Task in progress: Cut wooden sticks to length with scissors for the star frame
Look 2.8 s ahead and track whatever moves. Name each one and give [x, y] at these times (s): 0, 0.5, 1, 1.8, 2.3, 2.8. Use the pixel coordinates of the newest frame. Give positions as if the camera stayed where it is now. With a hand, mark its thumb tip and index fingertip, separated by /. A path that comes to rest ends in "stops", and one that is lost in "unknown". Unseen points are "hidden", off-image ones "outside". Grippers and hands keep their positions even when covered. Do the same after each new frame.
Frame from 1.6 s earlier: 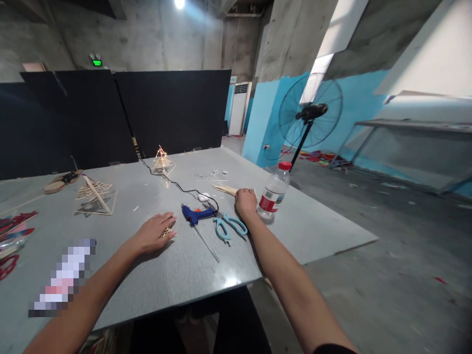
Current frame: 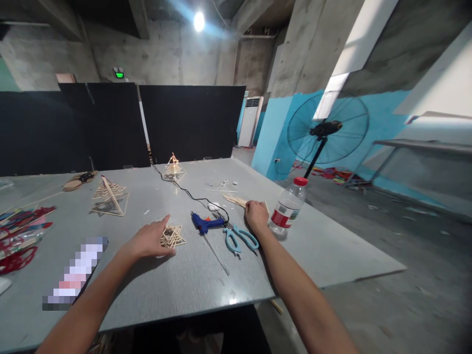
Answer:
wooden stick star frame: [172, 237] [172, 237] [172, 236] [175, 223] [177, 217] [176, 217]
left hand: [173, 251]/[170, 215] [172, 255]/[167, 213] [172, 249]/[166, 213] [173, 240]/[169, 206] [177, 237]/[167, 208] [176, 236]/[168, 207]

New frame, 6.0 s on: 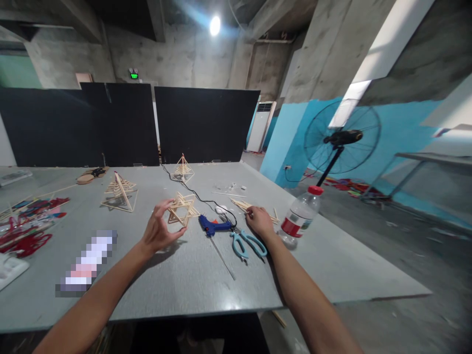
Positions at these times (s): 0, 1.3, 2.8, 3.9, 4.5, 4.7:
wooden stick star frame: [182, 209] [156, 198] [174, 205] [185, 220] stops
left hand: [184, 227]/[171, 205] [164, 211]/[147, 199] [179, 223]/[164, 204] [185, 237]/[180, 212] stops

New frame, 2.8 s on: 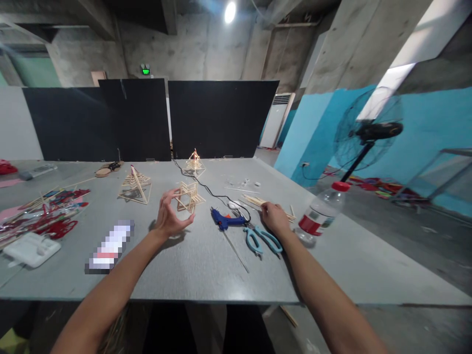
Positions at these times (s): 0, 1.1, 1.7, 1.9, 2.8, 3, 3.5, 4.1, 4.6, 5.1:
wooden stick star frame: [189, 198] [199, 212] [199, 213] [199, 214] [199, 212] [199, 214] [194, 220] [195, 221] [195, 221] [191, 217]
left hand: [193, 215]/[179, 196] [198, 229]/[194, 204] [199, 230]/[195, 204] [199, 230]/[196, 204] [199, 229]/[196, 204] [199, 231]/[194, 201] [195, 231]/[192, 207] [201, 231]/[201, 214] [198, 233]/[197, 208] [193, 227]/[189, 201]

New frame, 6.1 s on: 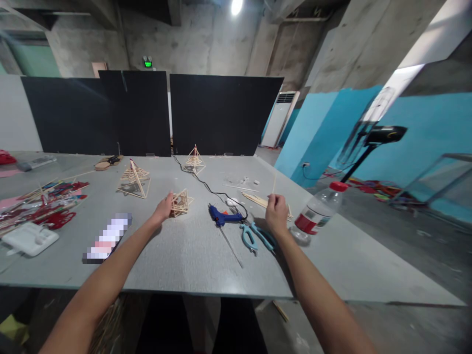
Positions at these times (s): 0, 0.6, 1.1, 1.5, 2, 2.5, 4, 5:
wooden stick star frame: [181, 204] [181, 199] [184, 201] [189, 206] [192, 217] [191, 217] [189, 213] [189, 213]
long thin wooden stick: [274, 187] [282, 186] [212, 188] [208, 194] [205, 194] [200, 200] [197, 207] [198, 206]
left hand: [180, 196]/[181, 197] [179, 193]/[183, 195] [182, 195]/[186, 197] [187, 197]/[193, 200] [192, 203]/[196, 206] [193, 204]/[195, 205] [187, 198]/[188, 198] [186, 198]/[188, 198]
right hand: [265, 197]/[270, 195] [273, 194]/[277, 193] [224, 196]/[221, 199] [203, 206]/[206, 209] [203, 211]/[204, 213] stops

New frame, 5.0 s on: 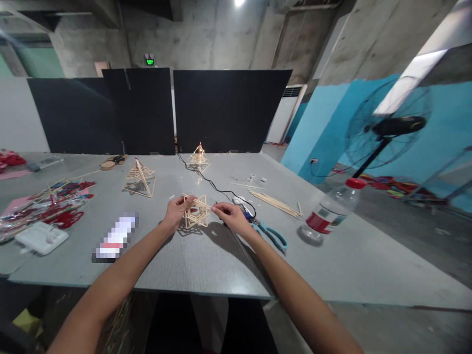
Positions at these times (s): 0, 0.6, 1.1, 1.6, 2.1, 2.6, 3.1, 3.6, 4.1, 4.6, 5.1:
wooden stick star frame: [196, 211] [195, 210] [196, 211] [196, 211] [196, 211] [206, 213] [206, 213] [201, 215] stops
long thin wooden stick: [204, 205] [207, 205] [206, 205] [205, 205] [206, 205] [213, 208] [213, 208] [208, 208] stops

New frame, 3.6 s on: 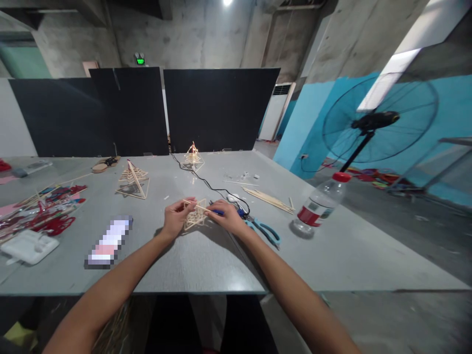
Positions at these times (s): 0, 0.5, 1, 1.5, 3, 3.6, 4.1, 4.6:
wooden stick star frame: [195, 215] [195, 219] [194, 219] [194, 219] [187, 208] [187, 207] [183, 207] [186, 188]
long thin wooden stick: [202, 207] [202, 210] [202, 210] [202, 210] [196, 197] [197, 197] [191, 196] [208, 178]
left hand: [194, 203]/[194, 201] [191, 203]/[192, 203] [191, 203]/[192, 202] [190, 202]/[191, 202] [179, 192]/[180, 192] [178, 192]/[180, 192] [174, 190]/[175, 191] [176, 171]/[177, 176]
right hand: [205, 213]/[206, 211] [204, 214]/[205, 215] [204, 215]/[205, 216] [204, 214]/[205, 216] [212, 199]/[212, 200] [212, 199]/[212, 200] [263, 180]/[253, 193] unknown

